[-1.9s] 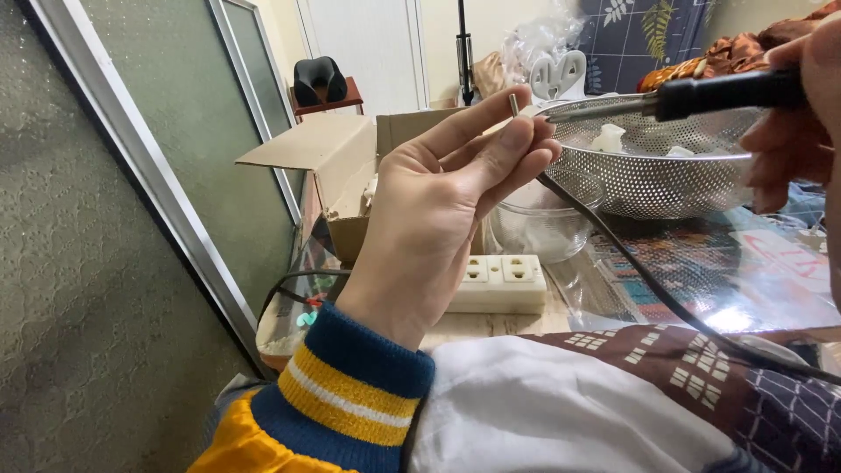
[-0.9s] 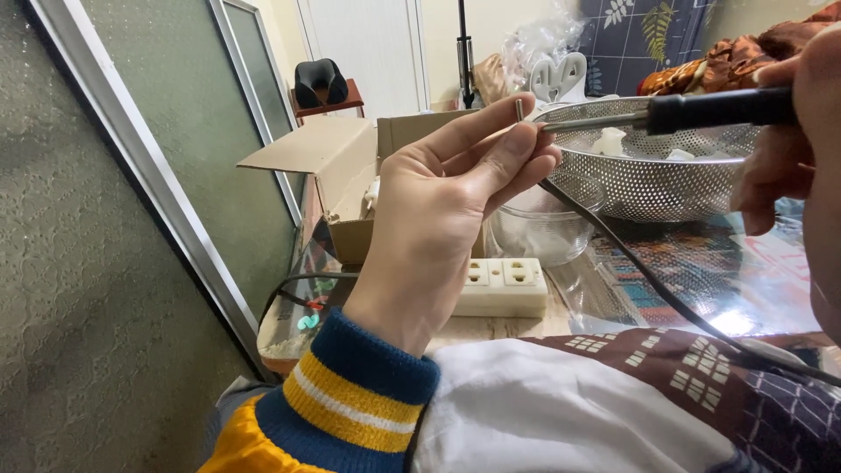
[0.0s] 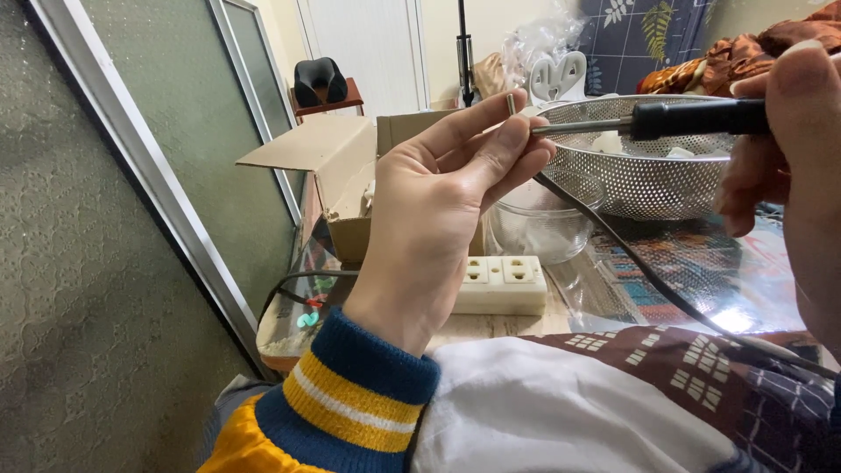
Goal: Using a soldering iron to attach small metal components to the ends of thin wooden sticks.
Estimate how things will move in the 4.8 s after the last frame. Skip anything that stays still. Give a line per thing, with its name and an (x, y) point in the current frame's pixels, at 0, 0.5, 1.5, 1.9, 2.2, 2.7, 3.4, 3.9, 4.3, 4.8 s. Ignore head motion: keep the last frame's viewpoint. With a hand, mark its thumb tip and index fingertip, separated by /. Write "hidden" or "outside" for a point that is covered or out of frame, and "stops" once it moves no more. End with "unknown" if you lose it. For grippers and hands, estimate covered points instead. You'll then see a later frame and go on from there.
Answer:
black-handled screwdriver: (673, 120) (674, 121) (679, 136) (676, 128) (687, 132) (673, 141) (679, 135) (667, 149) (664, 151) (673, 153)
metal plug pin: (511, 105) (515, 102) (521, 96) (521, 97) (531, 96) (520, 96) (526, 93) (518, 100) (521, 96) (525, 105)
left hand: (520, 132)/(523, 100) (526, 134)/(526, 94) (528, 129)/(530, 92) (529, 133)/(531, 95) (538, 133)/(543, 95) (528, 130)/(530, 93) (531, 130)/(535, 92) (526, 133)/(528, 99) (528, 129)/(530, 93) (531, 138)/(538, 106)
right hand: (799, 64)/(735, 101) (773, 93)/(758, 79) (819, 74)/(716, 172) (791, 82)/(749, 106) (807, 73)/(712, 146) (782, 95)/(731, 149) (777, 82)/(684, 160) (786, 97)/(706, 180) (757, 100)/(687, 186) (719, 132)/(714, 164)

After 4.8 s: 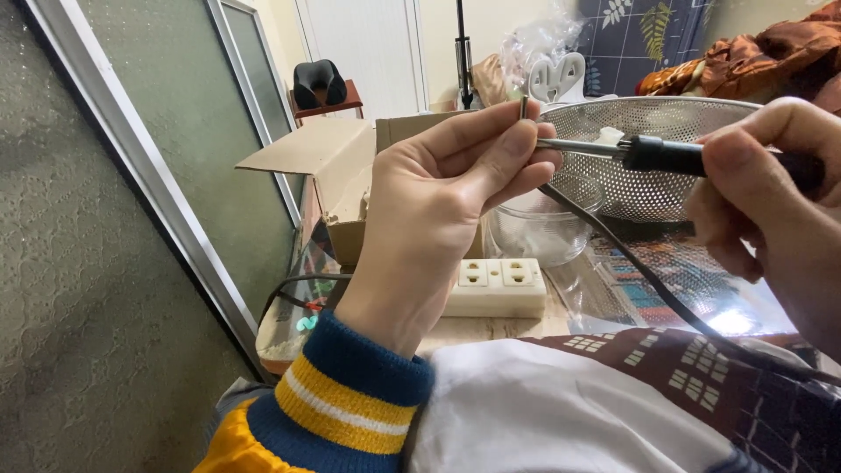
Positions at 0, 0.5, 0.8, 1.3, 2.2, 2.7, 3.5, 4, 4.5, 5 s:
black-handled screwdriver: (670, 156) (673, 158) (661, 150) (622, 176) (654, 147) (653, 155) (663, 159) (656, 152) (677, 161) (687, 163)
dark electrical cord: (653, 282) (655, 284) (649, 276) (634, 261) (636, 268) (642, 274) (644, 281) (645, 274) (655, 282) (661, 285)
metal plug pin: (523, 109) (534, 111) (506, 101) (471, 92) (497, 96) (506, 106) (518, 119) (509, 115) (524, 126) (532, 129)
left hand: (529, 142)/(537, 110) (541, 145)/(544, 114) (513, 135)/(516, 100) (478, 119)/(485, 87) (498, 136)/(498, 90) (512, 142)/(516, 100) (527, 152)/(532, 114) (518, 151)/(515, 112) (533, 160)/(534, 127) (543, 166)/(541, 131)
right hand: (716, 135)/(711, 167) (726, 112)/(718, 228) (723, 113)/(675, 152) (652, 165)/(611, 156) (705, 139)/(685, 148) (702, 137)/(671, 154) (713, 127)/(706, 171) (693, 154)/(707, 148) (730, 127)/(728, 178) (719, 150)/(714, 150)

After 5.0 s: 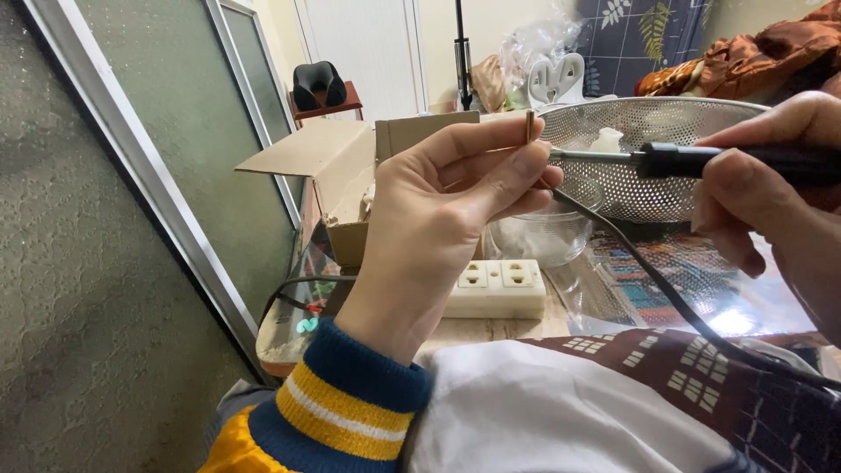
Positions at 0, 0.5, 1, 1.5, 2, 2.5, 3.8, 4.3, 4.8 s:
black-handled screwdriver: (686, 162) (683, 163) (684, 165) (672, 151) (663, 154) (759, 231) (638, 225) stops
dark electrical cord: (660, 284) (658, 283) (658, 285) (655, 278) (649, 275) (619, 268) hidden hidden hidden
metal plug pin: (530, 127) (528, 127) (533, 132) (529, 124) (518, 123) (462, 121) (686, 110) (692, 110) (679, 111)
left hand: (541, 165)/(540, 130) (540, 164)/(537, 131) (544, 164)/(541, 134) (534, 159)/(532, 125) (528, 156)/(526, 127) (475, 144)/(471, 124) (535, 209)/(545, 208) (530, 250)/(523, 225) (529, 254)/(527, 224)
right hand: (719, 148)/(713, 148) (714, 152)/(704, 155) (722, 124)/(726, 210) (714, 137)/(718, 134) (703, 136)/(699, 144) (771, 214)/(784, 235) (649, 139)/(645, 161) (656, 137)/(651, 164) (651, 142)/(643, 167)

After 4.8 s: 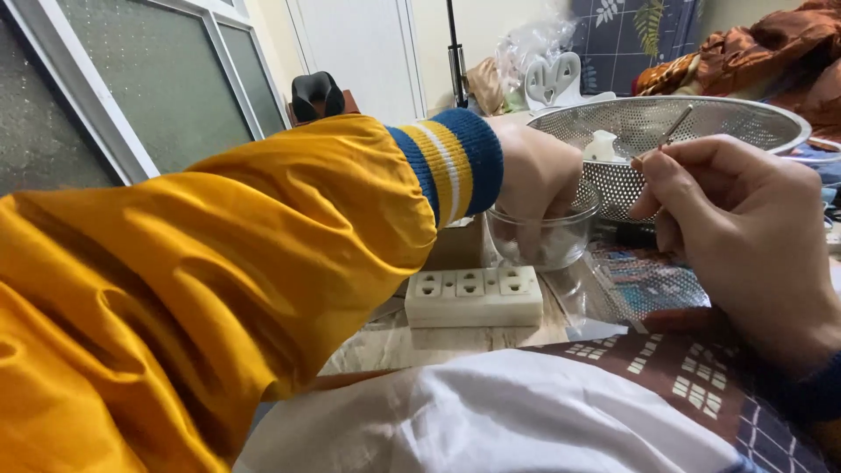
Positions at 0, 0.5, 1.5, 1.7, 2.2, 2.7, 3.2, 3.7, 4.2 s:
metal plug pin: (675, 125) (669, 134) (682, 135) (697, 130) (597, 148) (595, 162) (579, 167) stops
small metal terminal piece: hidden hidden (535, 179) (549, 167) (529, 155) (546, 169) (563, 182) hidden hidden
left hand: (531, 269)/(527, 239) (523, 255)/(534, 247) (536, 192)/(539, 186) (554, 194)/(554, 171) (539, 175)/(539, 146) (561, 191)/(563, 165) stops
right hand: (649, 156)/(642, 182) (646, 167)/(639, 194) (647, 166)/(641, 199) (656, 155)/(640, 203) (570, 165)/(588, 183) (573, 185)/(591, 203) (572, 190)/(573, 206) (571, 189)/(578, 208) (571, 187)/(581, 205)

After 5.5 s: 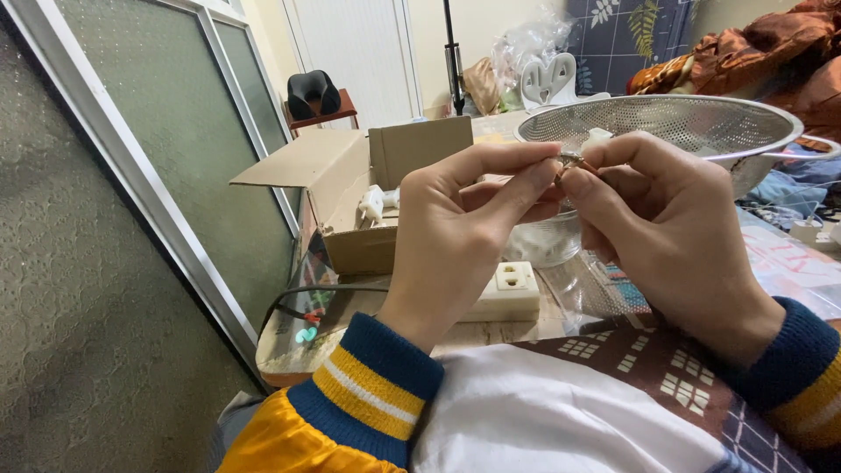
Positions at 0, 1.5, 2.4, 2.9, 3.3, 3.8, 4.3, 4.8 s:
metal plug pin: (572, 159) (570, 161) (563, 165) (564, 165) (570, 161) (574, 160) (589, 147) (586, 154)
left hand: (556, 174)/(562, 157) (555, 179)/(561, 162) (563, 190)/(562, 168) (560, 191)/(557, 163) (562, 189)/(559, 154) (572, 191)/(564, 171) (573, 196)/(563, 174) (571, 192)/(566, 179)
right hand: (569, 180)/(576, 187) (568, 185)/(578, 191) (570, 187)/(574, 189) (576, 182)/(580, 192) (586, 170)/(578, 196) (586, 172)/(573, 183) stops

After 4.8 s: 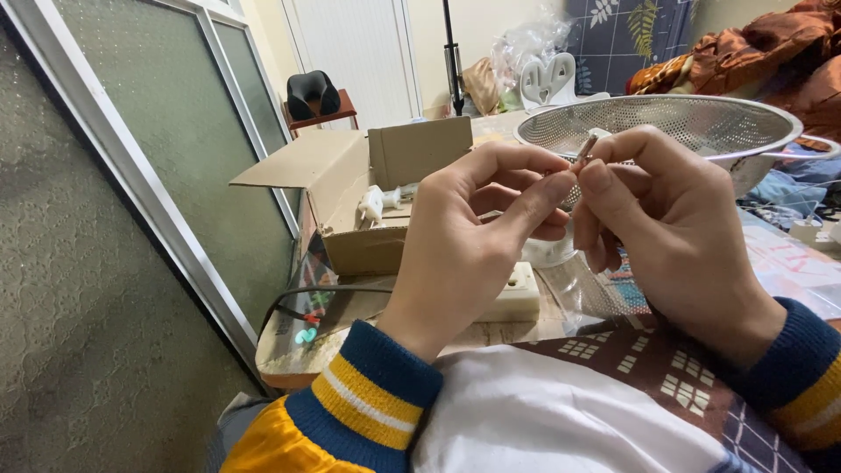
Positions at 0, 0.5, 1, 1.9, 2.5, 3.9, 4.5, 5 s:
dark electrical cord: (655, 308) (649, 303) (644, 298) (634, 297) (636, 299) (643, 296) (639, 296) (682, 298)
metal plug pin: (585, 150) (616, 127) (634, 130) (619, 139) (580, 155) (586, 156) (581, 157) (609, 103)
left hand: (570, 188)/(565, 175) (566, 186)/(559, 185) (555, 180)/(559, 177) (548, 175)/(548, 171) (554, 187)/(562, 180) (558, 187)/(563, 191) (552, 185)/(561, 190) (528, 166)/(539, 165)
right hand: (584, 173)/(585, 182) (598, 158)/(597, 181) (597, 173)/(591, 193) (581, 178)/(584, 208) (571, 200)/(578, 204) (582, 186)/(583, 198) (578, 189)/(585, 205) (599, 155)/(608, 192)

